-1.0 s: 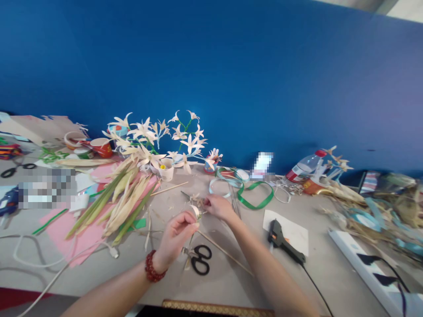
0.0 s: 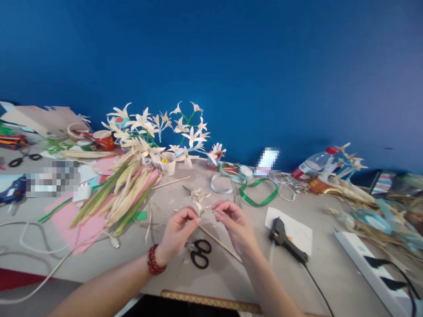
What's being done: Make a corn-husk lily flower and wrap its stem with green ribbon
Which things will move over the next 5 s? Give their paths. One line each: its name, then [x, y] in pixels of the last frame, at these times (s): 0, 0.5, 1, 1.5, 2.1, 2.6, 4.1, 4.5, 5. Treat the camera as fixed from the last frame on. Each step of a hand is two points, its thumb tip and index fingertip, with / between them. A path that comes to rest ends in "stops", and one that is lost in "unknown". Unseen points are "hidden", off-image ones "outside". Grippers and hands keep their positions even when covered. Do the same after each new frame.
partly made corn-husk lily on wire stem: [200, 214] [201, 217] [200, 217] [200, 217] [201, 217] [202, 218] [200, 221] [204, 220] [205, 222]
corn-husk petal: [209, 208] [207, 216] [205, 218] [204, 218] [203, 215] [203, 216] [200, 212] [204, 211] [206, 213]
left hand: [200, 218]/[197, 225] [199, 220]/[197, 226] [199, 220]/[197, 226] [199, 220]/[196, 226] [200, 222]/[199, 227] [200, 223]/[199, 227] [203, 228]/[203, 235] stops
right hand: [216, 212]/[218, 214] [209, 217]/[210, 219] [209, 217]/[208, 219] [209, 216]/[208, 218] [207, 223]/[208, 213] [208, 224]/[209, 217] [226, 227]/[222, 224] [288, 240]/[290, 234] [290, 250]/[289, 239]

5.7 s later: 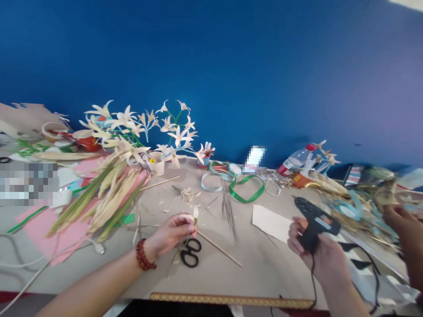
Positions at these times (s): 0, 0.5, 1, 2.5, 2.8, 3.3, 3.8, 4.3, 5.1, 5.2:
black hot glue gun: [316, 220] [226, 244] [213, 242] [211, 243] [232, 228] [276, 230] stops
partly made corn-husk lily on wire stem: [196, 220] [194, 217] [194, 217] [192, 216] [190, 215] [169, 217] [177, 238] [184, 220] [185, 213] [185, 214]
corn-husk petal: [196, 211] [194, 209] [194, 209] [192, 209] [190, 207] [173, 207] [182, 228] [184, 211] [185, 204] [186, 205]
corn-husk petal: hidden hidden hidden hidden hidden hidden hidden [195, 193] [195, 220] [196, 221]
left hand: [196, 227]/[192, 230] [193, 224]/[190, 224] [193, 224]/[190, 225] [192, 223]/[189, 224] [188, 223]/[185, 227] [171, 227]/[170, 233] [177, 249]/[179, 253] [183, 227]/[182, 232] [186, 219]/[184, 224] [186, 222]/[184, 225]
right hand: [311, 229]/[294, 220] [222, 253]/[220, 246] [216, 246]/[214, 248] [216, 245]/[216, 249] [236, 234]/[235, 227] [281, 237]/[284, 228] [197, 195]/[196, 194] [199, 192]/[196, 191] [197, 221]/[194, 217] [194, 224]/[193, 221]

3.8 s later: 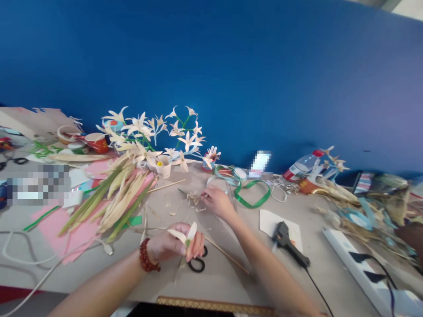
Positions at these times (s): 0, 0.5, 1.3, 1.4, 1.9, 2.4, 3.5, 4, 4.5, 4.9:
partly made corn-husk lily on wire stem: [188, 241] [193, 223] [194, 216] [194, 217] [200, 218] stops
corn-husk petal: [192, 231] [194, 214] [194, 207] [195, 208] hidden hidden hidden hidden hidden hidden
corn-husk petal: hidden [202, 197] [204, 223] [205, 225] [209, 221] [208, 223] [206, 222] [205, 224] [207, 222] [207, 221]
left hand: [188, 252]/[189, 256] [193, 230]/[192, 236] [195, 223]/[193, 227] [195, 225]/[193, 229] [199, 224]/[197, 227] stops
right hand: [204, 199]/[202, 198] [206, 196]/[203, 195] [206, 225]/[203, 221] [203, 227]/[202, 224] [209, 220]/[210, 222] [207, 220]/[208, 222] [206, 223]/[205, 221] [207, 223]/[205, 222] [209, 224]/[207, 220] [208, 223]/[206, 218]

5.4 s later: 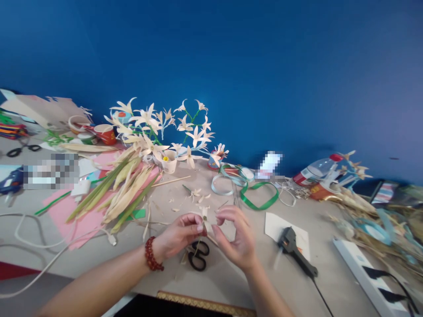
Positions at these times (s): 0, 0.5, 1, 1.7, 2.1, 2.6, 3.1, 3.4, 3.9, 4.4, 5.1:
partly made corn-husk lily on wire stem: [204, 218] [196, 229] [192, 216] [196, 217] [201, 215] [200, 215] [203, 220] [205, 220] [206, 223] stops
corn-husk petal: [209, 227] [194, 240] [191, 226] hidden hidden hidden hidden hidden hidden hidden hidden
left hand: [203, 227]/[201, 227] [201, 237]/[197, 239] [196, 223]/[196, 229] [199, 228]/[197, 233] [201, 224]/[202, 226] [200, 220]/[203, 223] [199, 224]/[203, 223] [199, 225]/[202, 225] stops
right hand: [216, 227]/[216, 219] [207, 237]/[208, 239] [202, 238]/[201, 235] [195, 238]/[199, 240] [200, 231]/[203, 240] [200, 225]/[200, 231] [208, 229]/[209, 223] [204, 227]/[208, 222] [205, 228]/[208, 225] stops

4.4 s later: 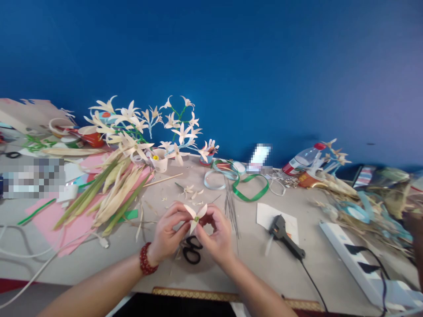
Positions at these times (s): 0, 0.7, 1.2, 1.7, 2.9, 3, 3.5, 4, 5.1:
black hot glue gun: [282, 232] [282, 232] [282, 232] [283, 234] [311, 230] [310, 227] [280, 221] [218, 234] [214, 233]
partly made corn-husk lily on wire stem: [197, 218] [197, 219] [191, 208] [191, 205] [196, 208] stops
white paper sheet: [278, 223] [278, 223] [278, 223] [278, 223] [287, 225] [285, 225] [276, 221] stops
left hand: [190, 221]/[195, 221] [190, 221]/[194, 222] [189, 213]/[191, 217] [189, 212]/[191, 216] [194, 215]/[194, 221] stops
right hand: [198, 222]/[199, 220] [198, 223]/[199, 220] [247, 219]/[247, 213] [284, 243]/[288, 233] [305, 234]/[301, 234] [305, 231]/[299, 231] [269, 227]/[264, 230] [214, 240]/[214, 238] [213, 239]/[215, 240]

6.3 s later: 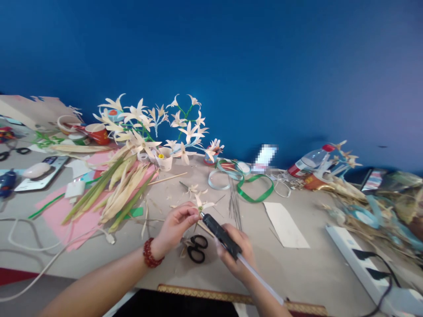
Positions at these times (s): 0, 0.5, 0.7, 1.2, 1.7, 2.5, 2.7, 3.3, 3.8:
black hot glue gun: [221, 236] [221, 236] [220, 237] [262, 221] [266, 227] stops
partly made corn-husk lily on wire stem: [200, 209] [199, 208] [198, 208] [189, 196] [187, 194] [193, 201] [196, 205] stops
corn-husk petal: hidden hidden hidden hidden hidden [201, 194] [205, 200] [201, 210] [201, 211]
left hand: [199, 215]/[199, 220] [199, 215]/[197, 220] [198, 214]/[197, 219] [188, 202]/[187, 204] [186, 199]/[185, 201] [192, 207]/[191, 210] [196, 211]/[194, 215] stops
right hand: [218, 241]/[219, 239] [218, 241]/[219, 239] [217, 242]/[218, 240] [254, 228]/[256, 225] [264, 224]/[262, 218] [207, 194]/[207, 195] [213, 203]/[213, 205] [204, 206]/[202, 207] [203, 207]/[201, 208]

